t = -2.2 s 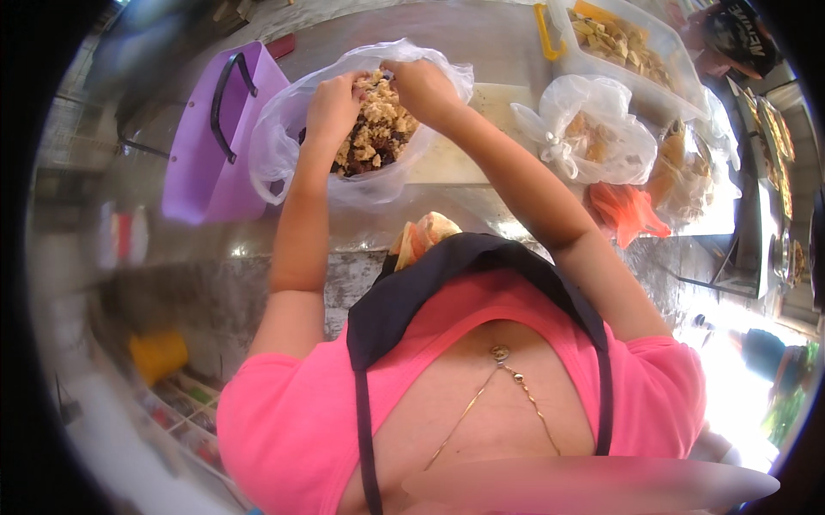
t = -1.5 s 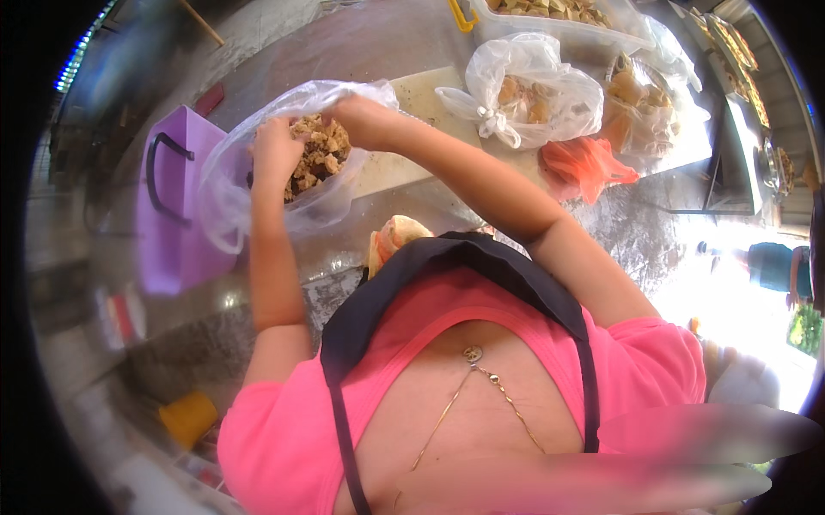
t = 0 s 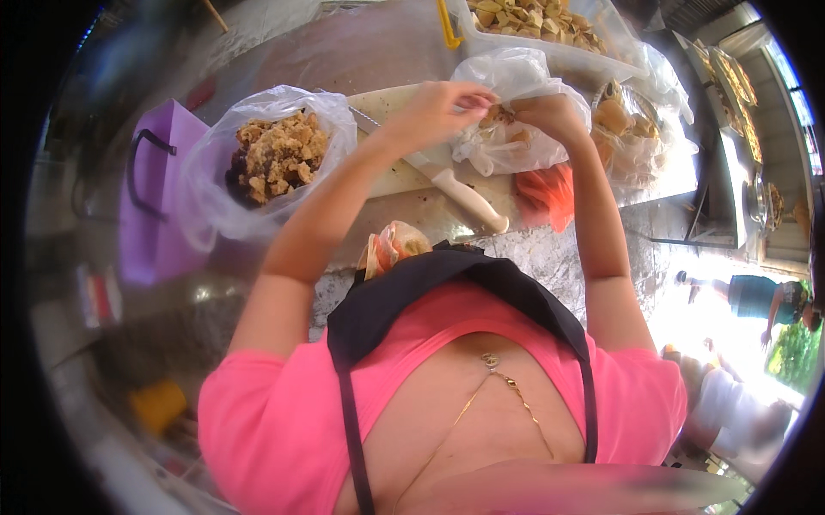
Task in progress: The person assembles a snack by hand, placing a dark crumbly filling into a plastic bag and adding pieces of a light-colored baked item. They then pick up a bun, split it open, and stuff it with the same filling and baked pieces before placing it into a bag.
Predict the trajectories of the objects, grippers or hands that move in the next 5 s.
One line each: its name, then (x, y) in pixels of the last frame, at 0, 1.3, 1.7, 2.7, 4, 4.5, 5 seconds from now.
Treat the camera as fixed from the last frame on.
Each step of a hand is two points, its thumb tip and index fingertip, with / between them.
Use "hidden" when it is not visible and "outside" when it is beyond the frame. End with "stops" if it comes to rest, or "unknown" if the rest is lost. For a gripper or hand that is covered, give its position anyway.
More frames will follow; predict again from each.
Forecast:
small round golden muffin: (500, 116) (507, 88) (510, 95) (513, 94) (515, 104) (512, 96) (510, 99)
left hand: (477, 110)/(485, 94) (527, 107)/(498, 72) (520, 114)/(498, 76) (510, 96)/(498, 73) (525, 103)/(514, 89) (516, 102)/(505, 76) (511, 103)/(504, 80)
right hand: (520, 124)/(520, 109) (533, 98)/(532, 93) (543, 100)/(533, 94) (538, 97)/(529, 92) (539, 101)/(535, 100) (540, 102)/(532, 89) (534, 96)/(531, 92)

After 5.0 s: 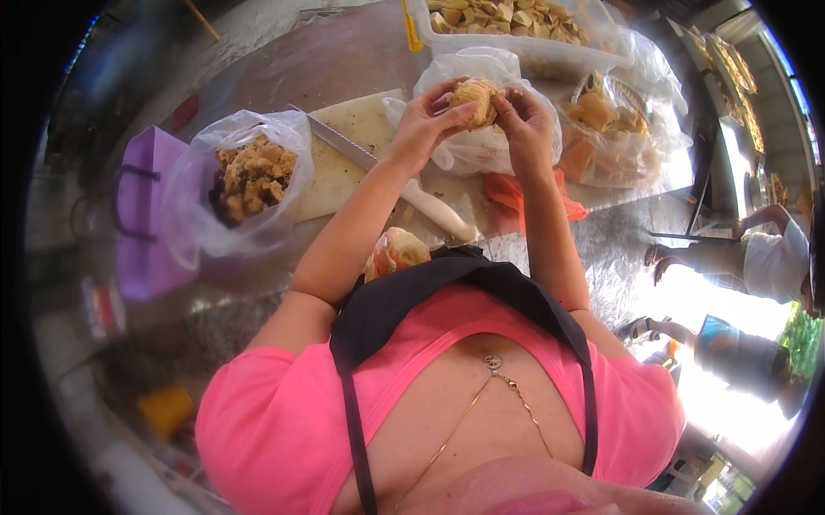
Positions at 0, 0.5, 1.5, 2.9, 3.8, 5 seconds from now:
small round golden muffin: (473, 102) (435, 93) (458, 88) (226, 180) (248, 164) hidden
left hand: (470, 107)/(467, 82) (417, 86)/(429, 79) (431, 74)/(455, 76) (212, 180)/(233, 163) (228, 154)/(243, 147) (236, 152)/(225, 134)
right hand: (499, 96)/(497, 92) (499, 84)/(501, 84) (474, 108)/(483, 98) (409, 94)/(409, 77) (245, 156)/(261, 145) (244, 134)/(257, 122)

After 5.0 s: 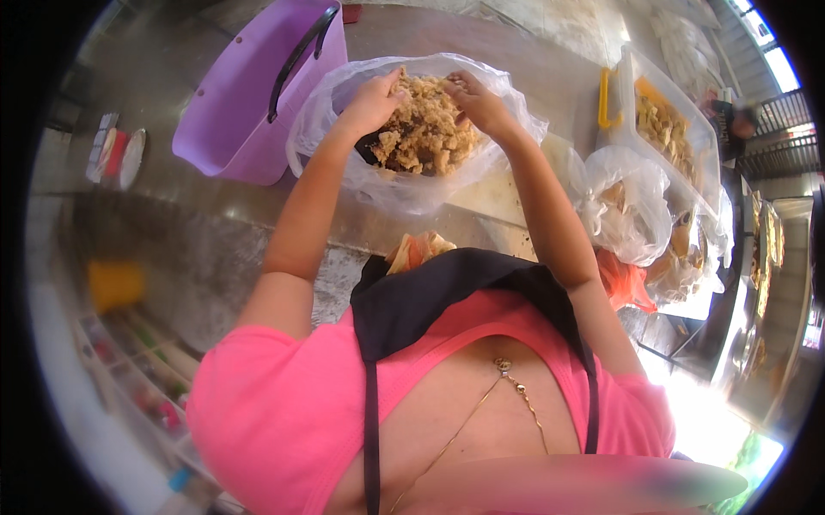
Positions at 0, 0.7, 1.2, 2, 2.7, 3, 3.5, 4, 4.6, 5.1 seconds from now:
clear plastic bag of crumbled cake: (412, 131) (412, 131) (414, 130) (383, 135) (392, 119) (398, 116) (432, 134) (438, 130) stops
left hand: (407, 93)/(401, 67) (418, 80)/(422, 64) (416, 83)/(408, 70) (340, 142)/(353, 89) (400, 102)/(385, 99) (406, 112)/(390, 108) (453, 103)/(461, 82) (623, 215)/(631, 206) (594, 248)/(607, 238) (591, 261)/(599, 256)
right hand: (442, 85)/(446, 81) (434, 94)/(452, 78) (451, 88)/(448, 76) (521, 84)/(516, 82) (439, 112)/(427, 102) (461, 140)/(461, 136) (596, 226)/(596, 220) (655, 264)/(656, 257) (631, 219)/(635, 205) (591, 207)/(599, 189)

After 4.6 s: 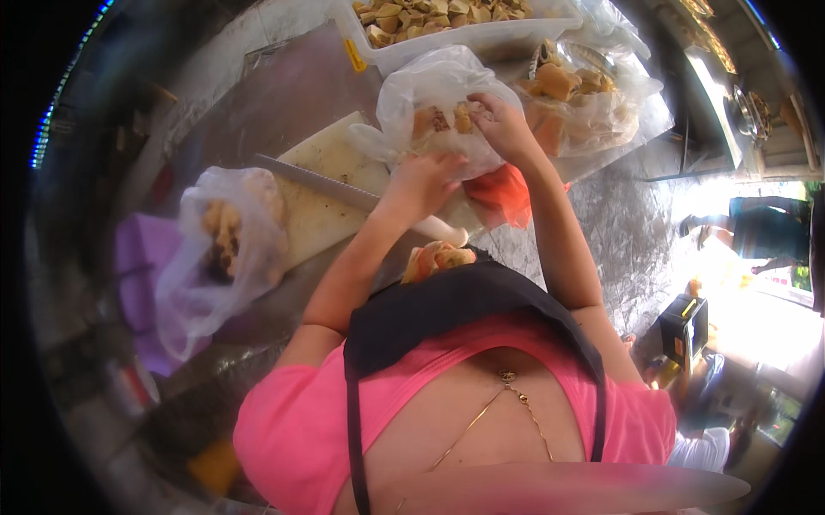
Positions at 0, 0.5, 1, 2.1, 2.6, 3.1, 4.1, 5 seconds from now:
white plastic bag of scraps: (445, 113) (445, 119) (452, 105) (418, 121) (418, 121) (418, 121) (418, 121) hidden
left hand: (454, 181)/(461, 160) (460, 197)/(467, 183) (453, 180)/(445, 168) (562, 127)/(556, 128) (652, 145)/(658, 135) (669, 140)/(670, 136) (611, 116)/(613, 103) (710, 103)/(713, 96)
right hand: (469, 118)/(467, 100) (427, 143)/(419, 121) (444, 117)/(452, 100) (566, 130)/(569, 125) (643, 144)/(641, 138) (656, 141)/(652, 134) (605, 115)/(600, 112) (704, 101)/(702, 99)

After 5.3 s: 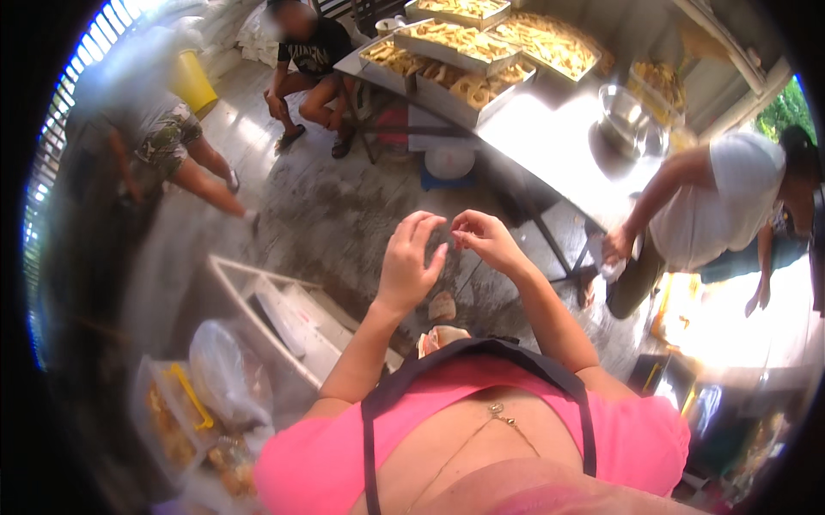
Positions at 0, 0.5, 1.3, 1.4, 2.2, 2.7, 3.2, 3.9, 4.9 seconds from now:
left hand: (442, 247)/(441, 222) (465, 121)/(460, 103) (416, 6)/(414, 1) (415, 6)/outside (431, 15)/(431, 5) (443, 23)/(445, 22) (447, 12)/(440, 13) outside (537, 210)/(549, 213)
right hand: (453, 234)/(451, 231) (532, 92)/(531, 92) (460, 5)/(461, 5) (441, 1)/(443, 1) (417, 15)/(424, 15) (420, 17)/(424, 16) (418, 17)/(423, 16) outside (534, 237)/(542, 245)

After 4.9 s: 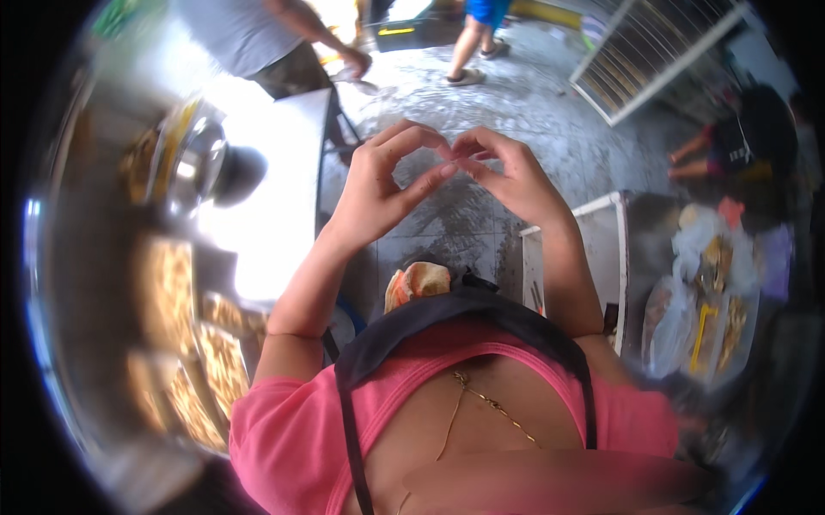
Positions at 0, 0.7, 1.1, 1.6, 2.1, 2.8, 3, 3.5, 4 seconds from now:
brown bun with dark filling: hidden hidden hidden (718, 268) (718, 268) (733, 266) (756, 257) (760, 249) (762, 245)
left hand: (449, 171)/(444, 157) (625, 50)/(630, 48) (692, 86)/(693, 84) (719, 140)/(720, 143) (746, 210)/(748, 215) (747, 244)/(747, 250) (760, 253)/(755, 263) (764, 244)/(761, 259) (768, 249)/(760, 259)
right hand: (460, 165)/(457, 155) (618, 72)/(618, 70) (690, 93)/(690, 94) (733, 173)/(733, 175) (731, 249)/(730, 257) (732, 263)/(734, 276) (749, 249)/(759, 258) (758, 236)/(764, 249) (761, 230)/(764, 256)

